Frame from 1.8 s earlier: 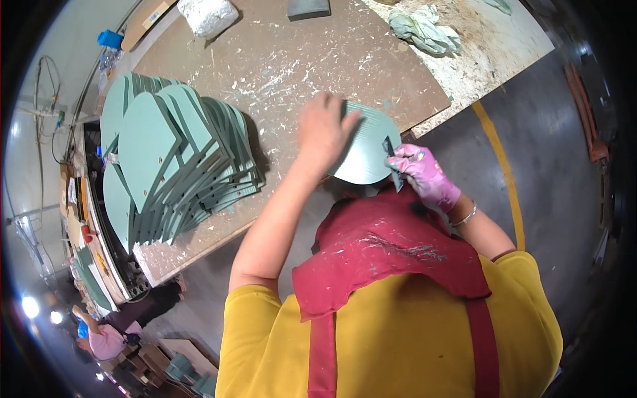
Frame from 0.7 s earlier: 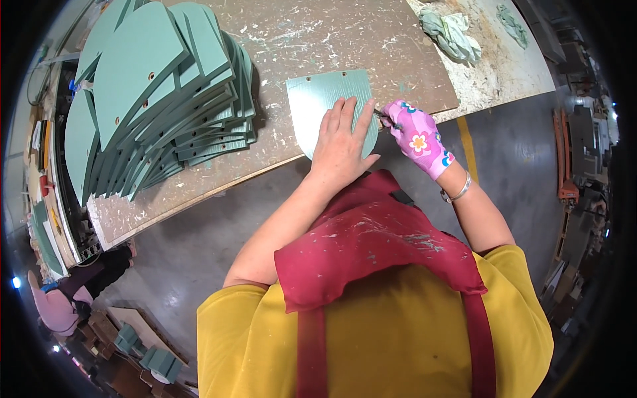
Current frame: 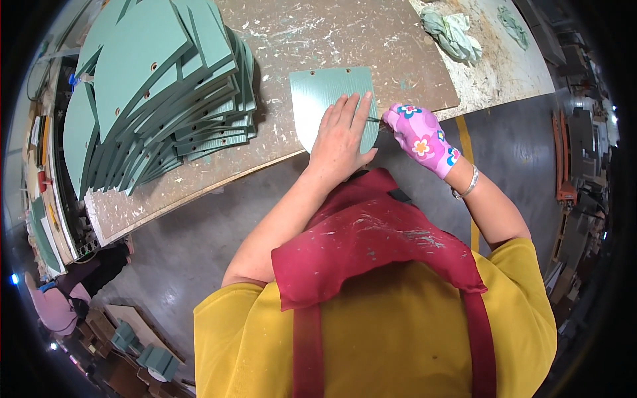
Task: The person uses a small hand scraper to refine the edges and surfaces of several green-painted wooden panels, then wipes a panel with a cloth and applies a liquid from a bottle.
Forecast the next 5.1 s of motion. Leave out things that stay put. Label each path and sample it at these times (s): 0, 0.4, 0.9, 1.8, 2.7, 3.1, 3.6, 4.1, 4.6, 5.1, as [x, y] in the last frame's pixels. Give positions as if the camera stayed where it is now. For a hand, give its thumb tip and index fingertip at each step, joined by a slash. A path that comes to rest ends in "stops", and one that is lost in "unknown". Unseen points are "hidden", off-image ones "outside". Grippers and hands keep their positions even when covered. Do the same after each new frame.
green rounded wooden panel: [334, 111] [334, 112] [335, 110] [334, 111] [331, 123] [335, 130] [336, 131] [327, 125] [328, 124] [332, 107]
small dark hand scraper: [380, 122] [384, 120] [381, 110] [379, 130] [370, 159] [378, 146] [377, 149] [402, 121] [390, 119] [381, 121]
left hand: [370, 150]/[364, 94] [369, 150]/[364, 94] [369, 149]/[364, 94] [369, 150]/[361, 96] [370, 119]/[360, 89] [366, 101]/[358, 93] [357, 116]/[341, 92] [344, 170]/[366, 137] [348, 171]/[362, 122] [363, 149]/[352, 101]
right hand: [396, 130]/[389, 123] [398, 127]/[391, 121] [394, 123]/[389, 116] [394, 138]/[388, 129] [372, 156]/[371, 155] [378, 144]/[381, 144] [379, 147]/[374, 145] [402, 120]/[406, 125] [391, 121]/[393, 120] [386, 130]/[385, 123]

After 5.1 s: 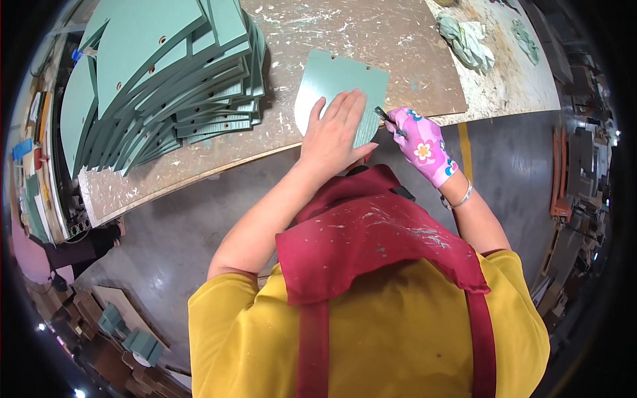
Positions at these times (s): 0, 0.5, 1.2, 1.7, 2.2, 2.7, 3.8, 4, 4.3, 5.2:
green rounded wooden panel: [340, 100] [341, 101] [340, 100] [341, 99] [341, 98] [343, 92] [355, 90] stops
small dark hand scraper: [388, 119] [390, 121] [382, 135] [381, 125] [382, 143] [388, 149] [425, 126] [421, 120] [404, 103] [398, 110]
left hand: [368, 145]/[362, 96] [370, 143]/[360, 90] [370, 142]/[357, 88] [371, 142]/[357, 86] [372, 144]/[357, 83] [366, 148]/[364, 104] [385, 151]/[398, 135] [385, 143]/[396, 110] [375, 147]/[380, 98] [373, 144]/[376, 89]
right hand: [393, 129]/[392, 121] [396, 138]/[392, 128] [391, 143]/[386, 132] [391, 139]/[386, 128] [387, 151]/[387, 144] [393, 144]/[387, 140] [431, 122]/[424, 117] [423, 115]/[421, 118] [408, 108]/[409, 104] [408, 122]/[407, 120]

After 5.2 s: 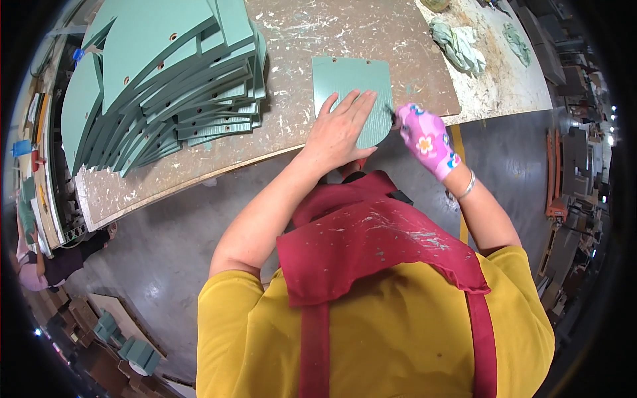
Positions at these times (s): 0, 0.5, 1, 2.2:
green rounded wooden panel: [352, 100] [356, 102] [376, 133] [368, 117]
small dark hand scraper: [393, 114] [394, 145] [434, 136] [421, 57]
left hand: [370, 147]/[372, 93] [371, 118]/[362, 75] [352, 104]/[344, 91] [333, 126]/[332, 112]
right hand: [403, 126]/[402, 124] [398, 137]/[399, 138] [434, 133]/[435, 137] [421, 42]/[422, 37]

